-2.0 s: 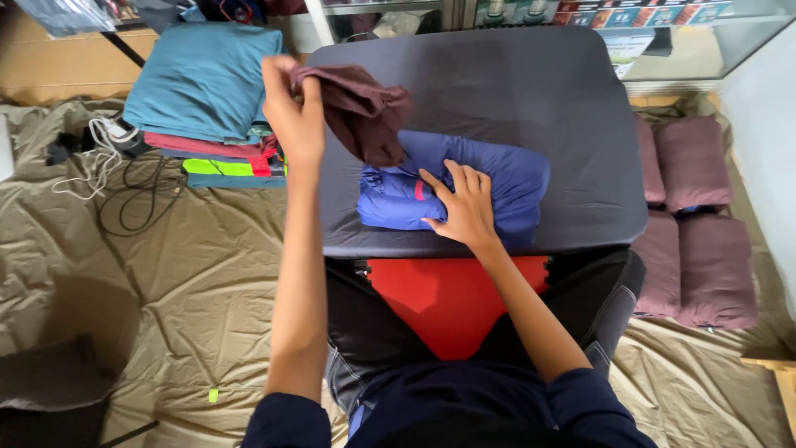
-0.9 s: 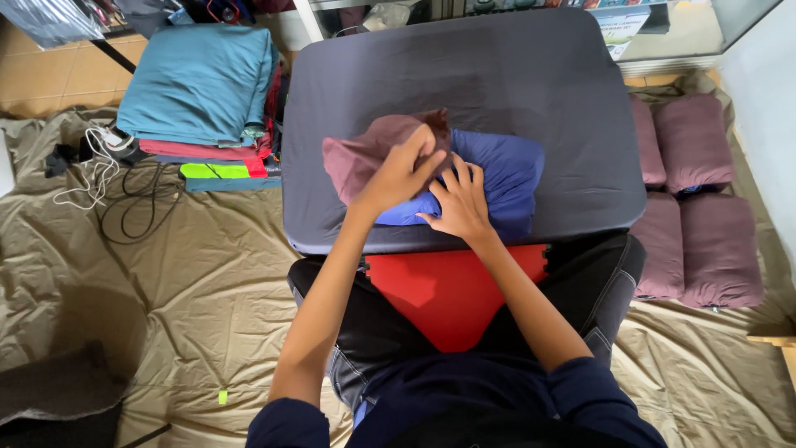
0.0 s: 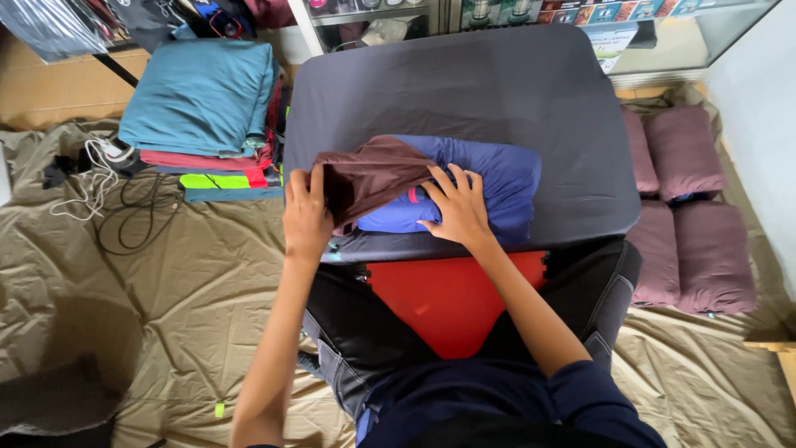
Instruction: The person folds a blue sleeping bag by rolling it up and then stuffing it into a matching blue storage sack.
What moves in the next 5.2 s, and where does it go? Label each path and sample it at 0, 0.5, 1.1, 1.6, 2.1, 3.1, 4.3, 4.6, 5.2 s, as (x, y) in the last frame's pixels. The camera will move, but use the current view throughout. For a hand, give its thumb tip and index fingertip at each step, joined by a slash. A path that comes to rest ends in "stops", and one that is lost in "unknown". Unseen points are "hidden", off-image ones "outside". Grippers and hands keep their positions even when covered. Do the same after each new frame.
rolled blue sleeping bag: (453, 187) (447, 187) (452, 182) (496, 181) (494, 183) (528, 187) (534, 184) stops
maroon drawstring storage sack: (371, 177) (324, 132) (316, 182) (316, 182) (316, 182) (323, 178) (379, 187) stops
left hand: (324, 213)/(319, 170) (266, 156)/(255, 90) (394, 173)/(368, 157) (408, 192)/(409, 188) (408, 200)/(408, 197) (320, 197)/(318, 197) (402, 203)/(399, 202) (402, 208)/(409, 211) (411, 220)/(394, 209)
right hand: (424, 220)/(423, 184) (423, 222)/(413, 174) (430, 218)/(415, 176) (455, 233)/(446, 172) (456, 229)/(438, 167) (484, 225)/(481, 185) (488, 218)/(491, 175) stops

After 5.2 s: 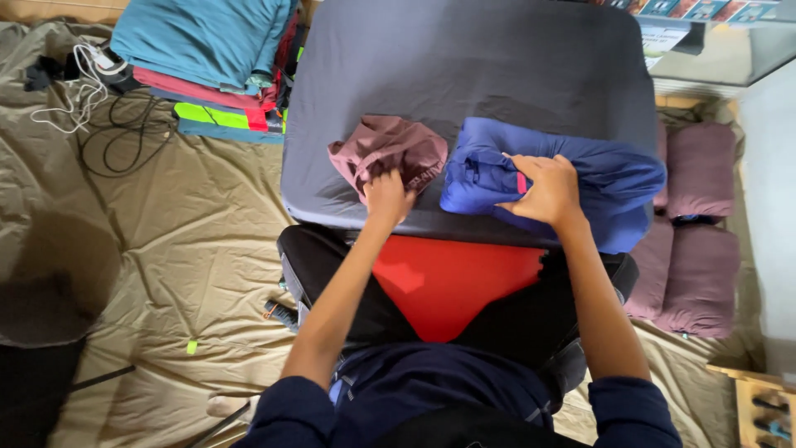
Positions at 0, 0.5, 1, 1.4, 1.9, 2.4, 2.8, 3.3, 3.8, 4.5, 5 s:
rolled blue sleeping bag: (552, 178) (561, 174) (529, 181) (501, 177) (499, 178) (503, 179) (504, 181) (500, 181) (506, 180) (495, 175) (499, 175)
maroon drawstring storage sack: (388, 153) (392, 160) (389, 158) (378, 155) (365, 153) (365, 144) stops
left hand: (413, 192)/(397, 178) (434, 229)/(438, 210) (376, 168)/(377, 161) (390, 160)/(380, 146) (425, 115)/(426, 117) (432, 142)/(432, 142) (422, 155)/(426, 152) (394, 160)/(397, 154) (427, 159)/(429, 157) (397, 163)/(397, 178) (400, 182)/(402, 183)
right hand: (499, 203)/(509, 162) (520, 200)/(536, 157) (498, 214)/(514, 174) (458, 199)/(466, 153) (455, 200)/(459, 149) (454, 197)/(463, 150) (443, 218)/(446, 150) (436, 198)/(438, 155) (439, 194)/(445, 158) (433, 178)/(443, 144) (433, 179)/(441, 143)

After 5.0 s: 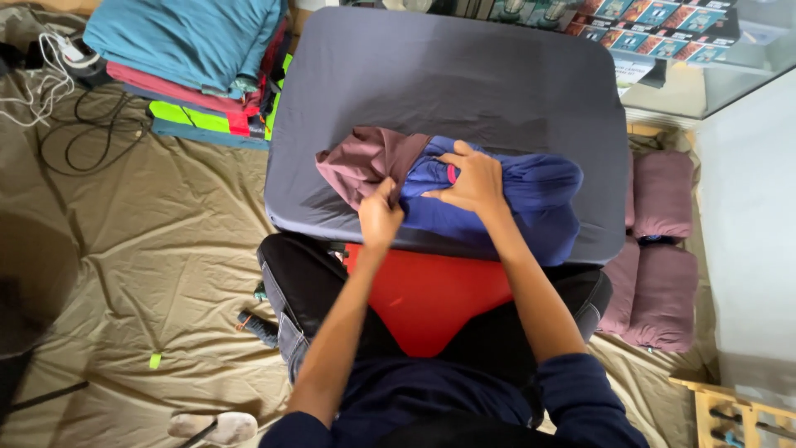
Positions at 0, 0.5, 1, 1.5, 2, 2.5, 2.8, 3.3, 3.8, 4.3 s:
rolled blue sleeping bag: (490, 197) (488, 195) (488, 189) (489, 176) (495, 181) (488, 194) (494, 197) (486, 201) (486, 202) (498, 200)
maroon drawstring storage sack: (366, 161) (367, 164) (369, 161) (371, 151) (369, 159) (362, 158) (367, 159) (364, 154) (365, 158) (382, 157)
left hand: (391, 199)/(394, 200) (387, 189)/(381, 194) (394, 191)/(389, 189) (373, 167)/(377, 164) (402, 190)/(403, 187) (398, 175)/(393, 173) (417, 182)/(416, 185) (398, 164)/(397, 170) (415, 169)/(415, 172) (368, 211)/(374, 208)
right hand: (426, 198)/(435, 162) (421, 182)/(440, 156) (426, 161)/(448, 136) (439, 144)/(464, 136) (434, 148)/(457, 127) (421, 170)/(440, 144) (421, 175)/(438, 147) (417, 193)/(425, 161) (422, 197)/(425, 172) (433, 169)/(447, 162)

